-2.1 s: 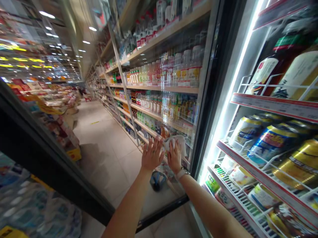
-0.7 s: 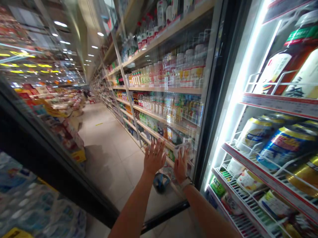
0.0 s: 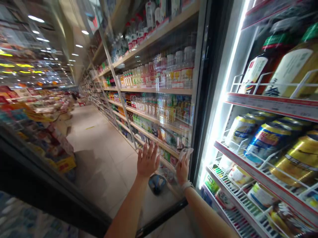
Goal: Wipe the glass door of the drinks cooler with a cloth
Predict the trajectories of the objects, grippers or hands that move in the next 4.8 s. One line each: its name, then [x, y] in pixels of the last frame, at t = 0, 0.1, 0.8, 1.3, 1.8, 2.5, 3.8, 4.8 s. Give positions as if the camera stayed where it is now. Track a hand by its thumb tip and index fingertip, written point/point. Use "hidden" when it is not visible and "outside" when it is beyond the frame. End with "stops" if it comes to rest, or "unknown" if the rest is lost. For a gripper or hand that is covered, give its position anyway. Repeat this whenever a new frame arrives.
grey cleaning cloth: [185, 156] [186, 156] [185, 153] [170, 156] [160, 126] [124, 144] [93, 142] [151, 164]
black-framed glass cooler door: [122, 108] [122, 109] [121, 110] [122, 110] [112, 113] [119, 115] [98, 114] [99, 116]
left hand: [158, 155]/[158, 145] [158, 155]/[158, 145] [159, 156]/[158, 146] [159, 157]/[157, 146] [113, 162]/[98, 152] [93, 173]/[77, 162] [79, 176]/[51, 164] [123, 171]/[107, 159]
right hand: [181, 162]/[185, 153] [181, 161]/[186, 153] [178, 158]/[183, 149] [164, 164]/[158, 156] [155, 140]/[149, 128] [125, 154]/[106, 150] [94, 154]/[73, 149] [149, 172]/[137, 170]

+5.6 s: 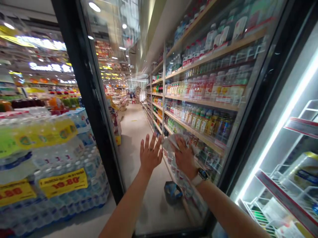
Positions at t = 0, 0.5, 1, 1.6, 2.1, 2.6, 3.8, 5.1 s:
grey cleaning cloth: [178, 143] [177, 161] [193, 147] [209, 132] [204, 136] [189, 157] [207, 164] [172, 163]
left hand: [161, 148]/[161, 137] [161, 149]/[161, 137] [173, 151]/[172, 138] [183, 155]/[181, 144] [181, 152]/[181, 143] [179, 151]/[180, 141] [179, 151]/[181, 142] [150, 146]/[145, 136]
right hand: [177, 152]/[169, 143] [178, 168]/[169, 160] [184, 155]/[184, 145] [200, 141]/[205, 129] [198, 146]/[201, 135] [188, 164]/[185, 154] [202, 170]/[205, 161] [177, 167]/[167, 164]

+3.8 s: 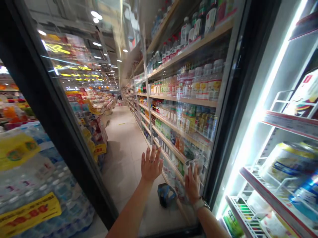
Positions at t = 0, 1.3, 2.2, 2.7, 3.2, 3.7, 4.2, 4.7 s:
grey cleaning cloth: [192, 168] [154, 173] [136, 168] [118, 179] [122, 149] [131, 154] [132, 183] [129, 191]
black-framed glass cooler door: [144, 116] [147, 119] [147, 124] [137, 126] [127, 122] [112, 125] [108, 123] [102, 127]
left hand: [161, 159]/[160, 150] [125, 159]/[115, 150] [119, 168]/[115, 156] [94, 166]/[76, 152] [101, 174]/[85, 157] [99, 179]/[82, 160] [103, 178]/[84, 160] [104, 205]/[87, 185]
right hand: [188, 174]/[190, 165] [161, 178]/[148, 176] [143, 174]/[129, 172] [129, 185]/[108, 185] [118, 162]/[107, 150] [127, 165]/[123, 149] [128, 193]/[120, 180] [116, 204]/[113, 188]

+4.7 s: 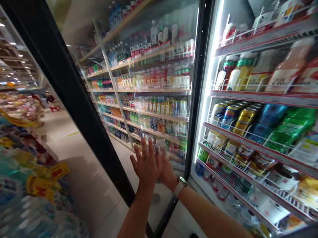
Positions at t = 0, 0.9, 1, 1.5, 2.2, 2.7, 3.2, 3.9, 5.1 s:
grey cleaning cloth: [161, 148] [175, 120] [175, 118] [185, 119] [181, 131] [167, 124] [171, 128] [176, 132] [170, 114]
black-framed glass cooler door: [142, 106] [146, 101] [150, 101] [153, 100] [148, 100] [145, 100] [143, 97] [143, 99] [148, 97]
left hand: [158, 152]/[149, 141] [171, 141]/[166, 131] [179, 134]/[177, 123] [174, 131]/[176, 121] [164, 129]/[164, 120] [158, 126]/[157, 119] [157, 124]/[156, 116] stops
right hand: [154, 162]/[152, 150] [173, 131]/[173, 118] [173, 128]/[173, 116] [180, 125]/[185, 115] [177, 138]/[180, 128] [163, 131]/[166, 122] [166, 132]/[171, 126] [173, 133]/[179, 130] [165, 119]/[165, 111]

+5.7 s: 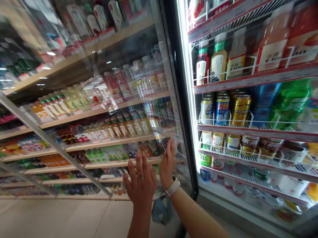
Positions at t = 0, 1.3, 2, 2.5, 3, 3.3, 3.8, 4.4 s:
grey cleaning cloth: [171, 145] [186, 152] [170, 143] [122, 182] [102, 165] [128, 202] [123, 214] [121, 224]
black-framed glass cooler door: [109, 126] [117, 127] [83, 141] [59, 145] [25, 172] [33, 178] [9, 188] hidden
left hand: [149, 165]/[144, 156] [152, 166]/[145, 155] [114, 193]/[93, 188] [112, 205]/[78, 201] [107, 223]/[71, 219] [108, 225]/[75, 220] [107, 237]/outside outside
right hand: [166, 153]/[169, 140] [183, 158]/[184, 147] [165, 157]/[162, 144] [122, 200]/[106, 200] [112, 180]/[77, 190] [131, 215]/[118, 227] [126, 227]/outside outside

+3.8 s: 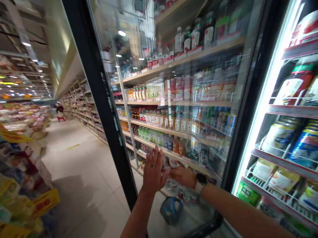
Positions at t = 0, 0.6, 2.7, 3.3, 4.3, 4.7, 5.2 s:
grey cleaning cloth: [170, 167] [173, 169] hidden outside outside outside outside
black-framed glass cooler door: [169, 116] [176, 118] outside outside outside stops
left hand: [167, 168]/[161, 153] [173, 189]/[169, 172] outside [289, 143]/[286, 125] [286, 141]/[289, 126] stops
right hand: [170, 175]/[161, 175] [168, 186]/[157, 180] unknown

